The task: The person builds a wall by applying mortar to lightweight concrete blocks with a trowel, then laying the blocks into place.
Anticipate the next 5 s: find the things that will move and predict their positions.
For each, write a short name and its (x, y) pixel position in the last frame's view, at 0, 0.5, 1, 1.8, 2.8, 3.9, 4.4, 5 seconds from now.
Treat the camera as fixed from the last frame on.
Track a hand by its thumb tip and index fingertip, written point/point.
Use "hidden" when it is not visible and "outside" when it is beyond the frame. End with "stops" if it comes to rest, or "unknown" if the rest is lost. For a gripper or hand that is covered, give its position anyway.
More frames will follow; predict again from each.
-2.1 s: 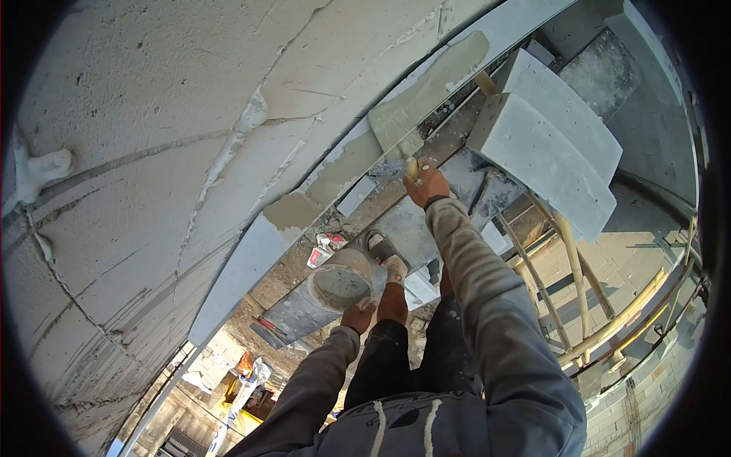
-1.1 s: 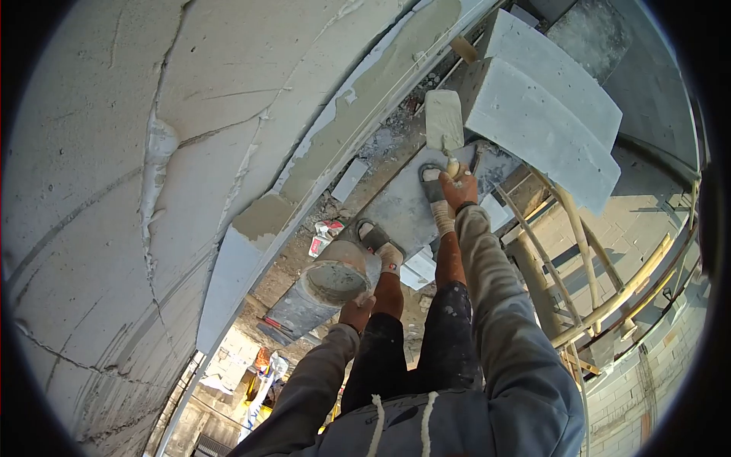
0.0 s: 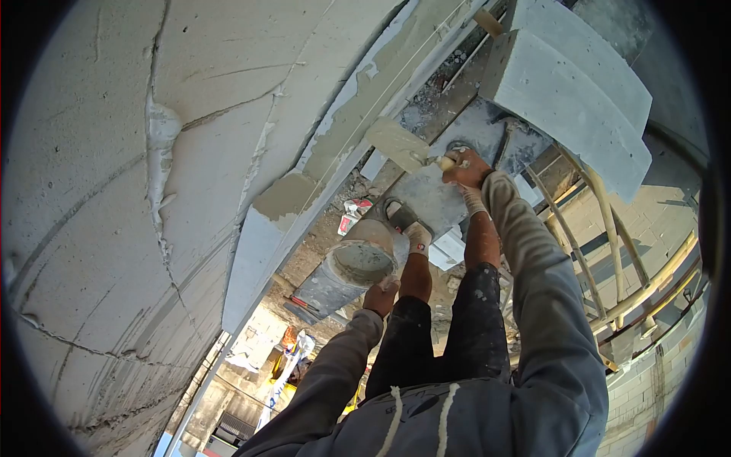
trowel with wooden handle: (409, 150) (476, 76) (523, 45) (368, 267) hidden hidden hidden hidden
light grey concrete block: (571, 111) (571, 111) (571, 111) (571, 111) (571, 111) (566, 131) (574, 119) (574, 109)
left hand: (397, 283)/(392, 279) (420, 260)/(418, 256) (410, 269)/(408, 265) (344, 321)/(346, 317) (367, 222)/(370, 215) (535, 32)/(532, 49) (528, 15)/(525, 30) (511, 17)/(510, 32)
right hand: (447, 177)/(446, 169) (528, 105)/(527, 104) (553, 104)/(558, 96) (363, 291)/(368, 285) (558, 255)/(558, 255) (655, 160)/(653, 180) (596, 53)/(590, 64) (607, 122)/(616, 73)

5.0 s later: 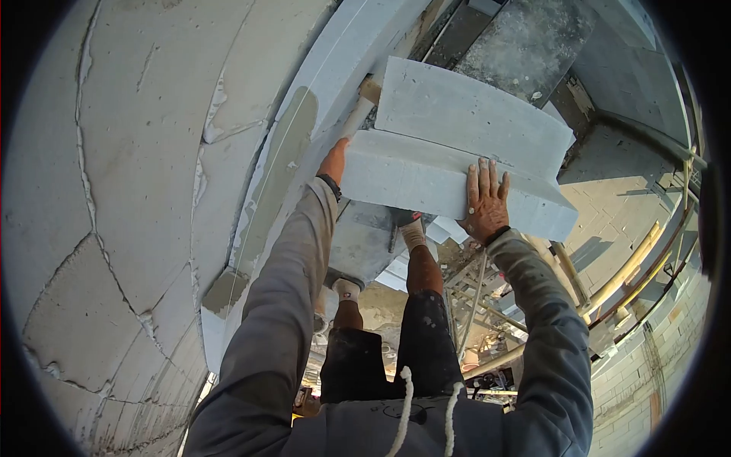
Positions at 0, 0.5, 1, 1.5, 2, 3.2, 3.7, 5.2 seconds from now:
light grey concrete block: (451, 185) (454, 183) (410, 247) (199, 290) (200, 265) (228, 233) (229, 232) (244, 226)
left hand: (346, 143)/(355, 149) (330, 273)/(332, 275) (337, 310)/(339, 299) (303, 305)/(312, 293) (273, 290)/(279, 277) (253, 266)/(267, 255) (258, 261)/(265, 251) (230, 316)/(206, 317)
right hand: (461, 219)/(473, 166) (472, 221)/(468, 166) (421, 378)/(337, 344) (192, 410)/(137, 393) (196, 340)/(150, 339) (237, 281)/(192, 282) (237, 281)/(193, 281) (293, 171)/(315, 133)

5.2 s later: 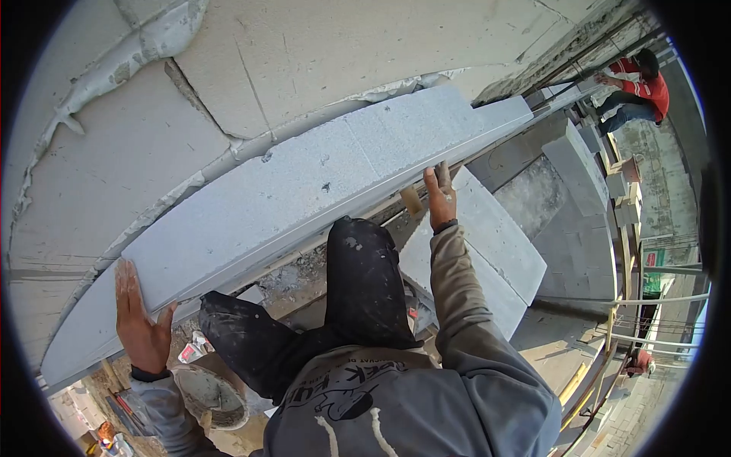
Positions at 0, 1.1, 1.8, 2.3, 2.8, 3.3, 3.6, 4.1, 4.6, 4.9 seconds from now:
light grey concrete block: (257, 217) (258, 215) (260, 211) (250, 220) (244, 216) (242, 218) (243, 218) (243, 222) (256, 215) (259, 214)

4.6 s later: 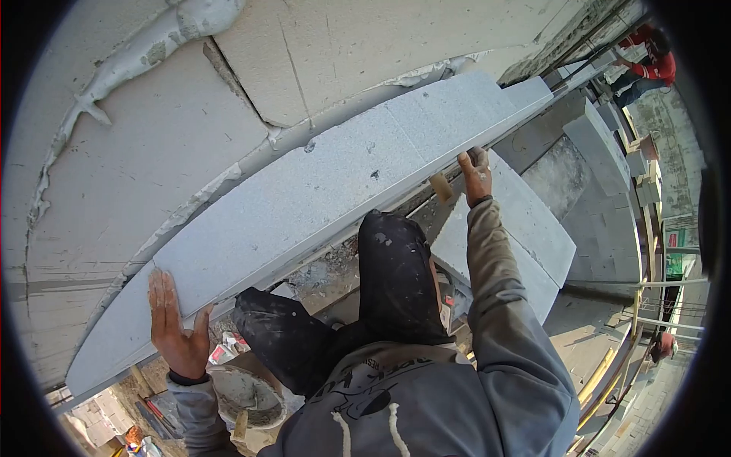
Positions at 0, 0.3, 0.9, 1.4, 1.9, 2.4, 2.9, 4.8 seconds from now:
light grey concrete block: (297, 206) (301, 205) (303, 207) (307, 211) (303, 227) (320, 233) (309, 211) (307, 213)
claw hammer: hidden hidden hidden hidden hidden hidden (431, 299) (543, 142)
left hand: (205, 310)/(168, 276) (205, 309)/(168, 277) (207, 308)/(168, 278) (207, 310)/(168, 279) (203, 313)/(171, 282) (203, 312)/(174, 284) (209, 320)/(172, 299) (206, 309)/(169, 281)
right hand: (461, 153)/(472, 147) (461, 154)/(472, 146) (460, 152)/(475, 145) (459, 154)/(474, 147) (480, 185)/(496, 173) (444, 311)/(451, 316) (428, 308)/(434, 309) (544, 153)/(534, 162)

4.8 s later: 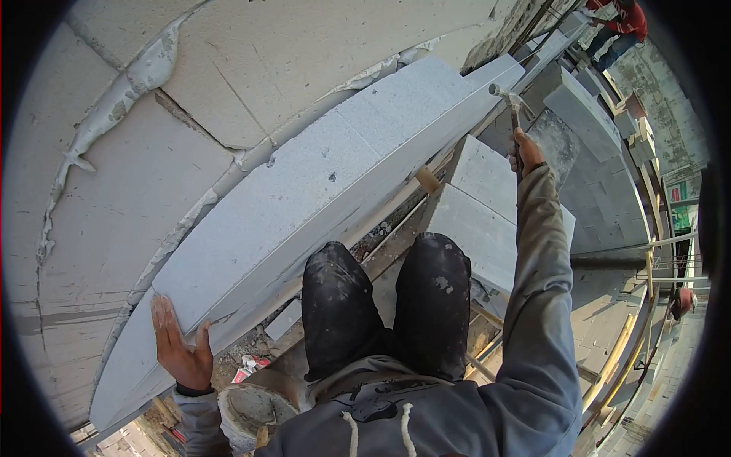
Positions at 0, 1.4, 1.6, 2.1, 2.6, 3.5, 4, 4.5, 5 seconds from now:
light grey concrete block: (274, 223) (319, 198) (337, 170) (366, 151) (369, 152) (372, 150) (361, 159) stops
claw hammer: (514, 117) (507, 123) (512, 121) (505, 144) (502, 104) (552, 168) hidden hidden hidden
left hand: (202, 324)/(165, 301) (215, 349)/(167, 289) (231, 211)/(190, 209) (382, 129)/(313, 119) (382, 130)/(318, 115) (382, 132)/(315, 113) (361, 126)/(304, 130) (274, 203)/(247, 198) (202, 205)/(203, 205)
right hand: (516, 127)/(508, 138) (519, 137)/(513, 150) (522, 136)/(521, 148) (501, 147)/(500, 156) (509, 115)/(503, 126) (555, 179)/(551, 189) (574, 403)/(573, 396) (542, 451)/(537, 445) outside

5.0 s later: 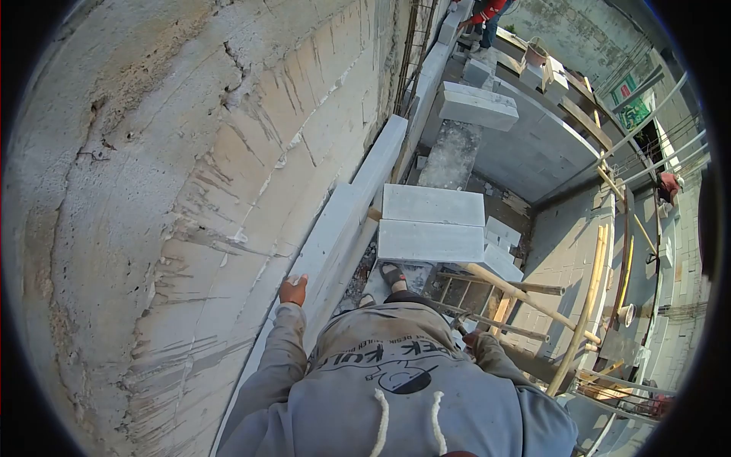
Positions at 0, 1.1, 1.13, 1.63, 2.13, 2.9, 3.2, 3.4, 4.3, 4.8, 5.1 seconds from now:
claw hammer: hidden hidden hidden hidden hidden hidden (501, 212) (506, 159) (516, 114) (516, 83) (516, 83)
left hand: (304, 276)/(297, 277) (312, 228)/(305, 223) (314, 223)/(307, 218) (327, 138)/(316, 137) (289, 119)/(286, 123) (400, 95)/(394, 96) (447, 84)/(440, 84) (455, 65)/(447, 65) (459, 44)/(451, 47) (466, 29)/(459, 33) (460, 32)/(454, 36)
right hand: (465, 343)/(467, 343) (461, 340)/(462, 342) (461, 338)/(462, 340) (477, 310)/(479, 311) (493, 312)/(494, 309) (494, 290)/(495, 287) (502, 221)/(501, 227) (510, 163)/(511, 171) (521, 118)/(521, 123) (522, 88)/(523, 91) (524, 90)/(523, 91)

